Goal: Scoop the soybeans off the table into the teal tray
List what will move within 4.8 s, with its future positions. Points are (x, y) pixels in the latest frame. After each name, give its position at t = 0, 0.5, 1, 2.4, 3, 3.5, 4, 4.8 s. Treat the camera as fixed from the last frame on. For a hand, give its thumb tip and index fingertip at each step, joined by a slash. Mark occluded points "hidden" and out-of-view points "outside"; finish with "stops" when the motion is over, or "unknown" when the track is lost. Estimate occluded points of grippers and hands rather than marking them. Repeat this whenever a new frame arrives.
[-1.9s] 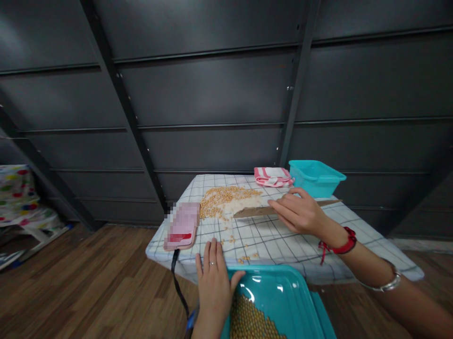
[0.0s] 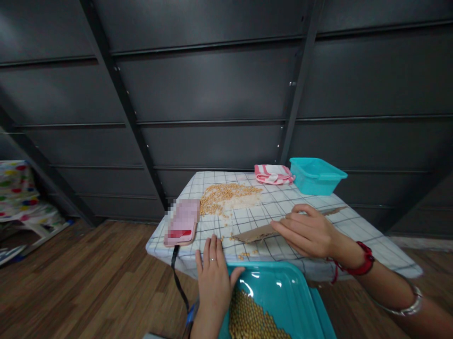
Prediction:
brown cardboard sheet: (281, 226) (283, 228) (281, 227) (282, 227) (282, 221) (283, 229) (287, 238) (301, 249)
right hand: (287, 231)/(273, 227) (289, 234)/(274, 231) (286, 231)/(272, 228) (286, 226)/(274, 222) (285, 224)/(274, 220) (289, 235)/(277, 230) (298, 244)/(284, 241) (311, 254)/(294, 251)

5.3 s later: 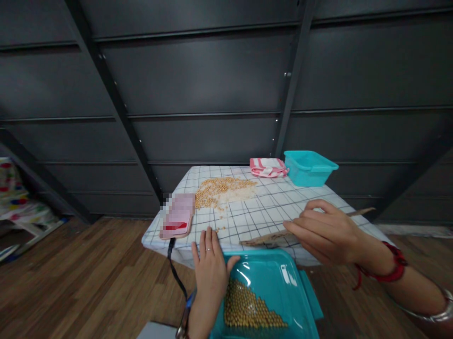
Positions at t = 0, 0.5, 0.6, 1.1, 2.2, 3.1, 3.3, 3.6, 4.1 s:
brown cardboard sheet: (296, 231) (305, 246) (305, 239) (272, 223) (273, 206) (271, 215) (274, 220) (276, 225) (280, 223)
left hand: (238, 255)/(215, 230) (237, 254)/(215, 230) (238, 255)/(215, 230) (238, 256)/(213, 231) (236, 255)/(212, 230) (237, 255)/(213, 230) (237, 255)/(213, 230) (237, 255)/(213, 230) (228, 251)/(214, 231)
right hand: (301, 231)/(286, 230) (311, 249)/(296, 243) (313, 238)/(295, 235) (273, 230)/(262, 225) (276, 208)/(267, 203) (272, 216)/(261, 213) (276, 222)/(265, 218) (284, 231)/(270, 228) (291, 223)/(275, 220)

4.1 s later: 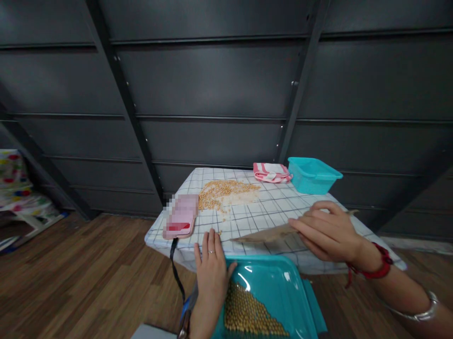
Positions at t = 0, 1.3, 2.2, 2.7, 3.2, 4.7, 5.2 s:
brown cardboard sheet: (290, 229) (267, 221) (276, 226) (290, 242) (285, 215) (274, 201) (256, 189)
left hand: (231, 255)/(218, 233) (229, 254)/(217, 234) (226, 255)/(216, 233) (224, 254)/(217, 234) (214, 254)/(217, 234) (237, 255)/(218, 234) (238, 255)/(218, 233)
right hand: (301, 229)/(285, 225) (271, 226)/(262, 222) (285, 230)/(273, 226) (307, 239)/(291, 239) (292, 211)/(280, 206) (274, 195)/(266, 192) (252, 184)/(247, 182)

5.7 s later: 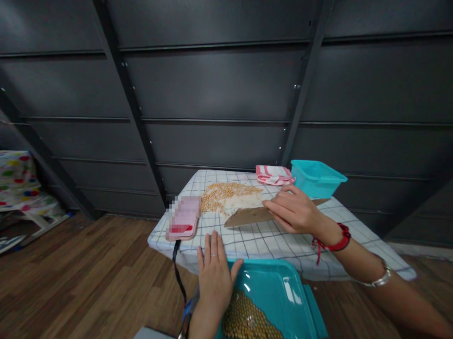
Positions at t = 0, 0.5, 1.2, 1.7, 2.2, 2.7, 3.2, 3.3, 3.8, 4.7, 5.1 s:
brown cardboard sheet: (271, 213) (275, 214) (263, 208) (269, 214) (272, 222) (280, 226) (279, 229) (282, 231) (291, 240) (276, 220) (277, 228)
left hand: (240, 259)/(220, 235) (240, 258)/(220, 235) (240, 258)/(220, 235) (240, 258)/(221, 235) (240, 258)/(221, 234) (239, 258)/(221, 235) (234, 259)/(220, 236) (235, 261)/(220, 235) (232, 261)/(220, 234) (242, 261)/(221, 234) (241, 260)/(220, 234)
right hand: (272, 209)/(262, 207) (275, 215)/(265, 211) (258, 205)/(252, 203) (266, 215)/(257, 214) (273, 226)/(264, 223) (283, 234)/(272, 231) (285, 237)/(272, 233) (290, 240)/(276, 235) (311, 251)/(289, 246) (280, 224)/(268, 220) (277, 236)/(264, 230)

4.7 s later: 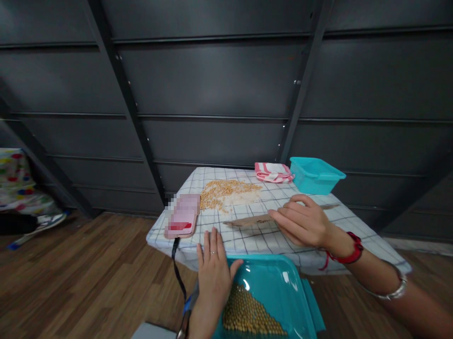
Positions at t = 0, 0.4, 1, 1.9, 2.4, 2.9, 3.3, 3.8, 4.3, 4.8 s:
brown cardboard sheet: (276, 218) (277, 226) (268, 217) (266, 214) (267, 205) (269, 203) (271, 205) (267, 206) (277, 184) (281, 189)
right hand: (279, 222)/(268, 217) (277, 233)/(264, 228) (250, 215)/(243, 209) (252, 199)/(250, 201) (254, 187)/(252, 191) (254, 185)/(252, 189) (256, 183)/(257, 188) (252, 182)/(252, 187) (269, 167)/(264, 166) (285, 188)/(275, 185)

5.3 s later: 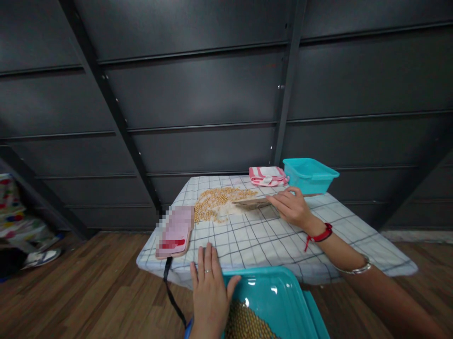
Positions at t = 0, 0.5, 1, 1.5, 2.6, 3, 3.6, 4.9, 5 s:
brown cardboard sheet: (270, 200) (264, 199) (229, 182) (217, 183) (214, 187) (207, 189) (207, 190) (207, 198) (207, 194)
pile of soybeans: (215, 202) (215, 202) (215, 202) (206, 206) (203, 207) (206, 210) (206, 210) (190, 208) (188, 210)
right hand: (276, 202)/(263, 200) (273, 204)/(260, 203) (227, 188)/(222, 189) (216, 190)/(212, 192) (218, 195)/(214, 198) (211, 197)/(207, 199) (213, 198)/(208, 200) (222, 206)/(215, 209) (221, 204)/(214, 208)

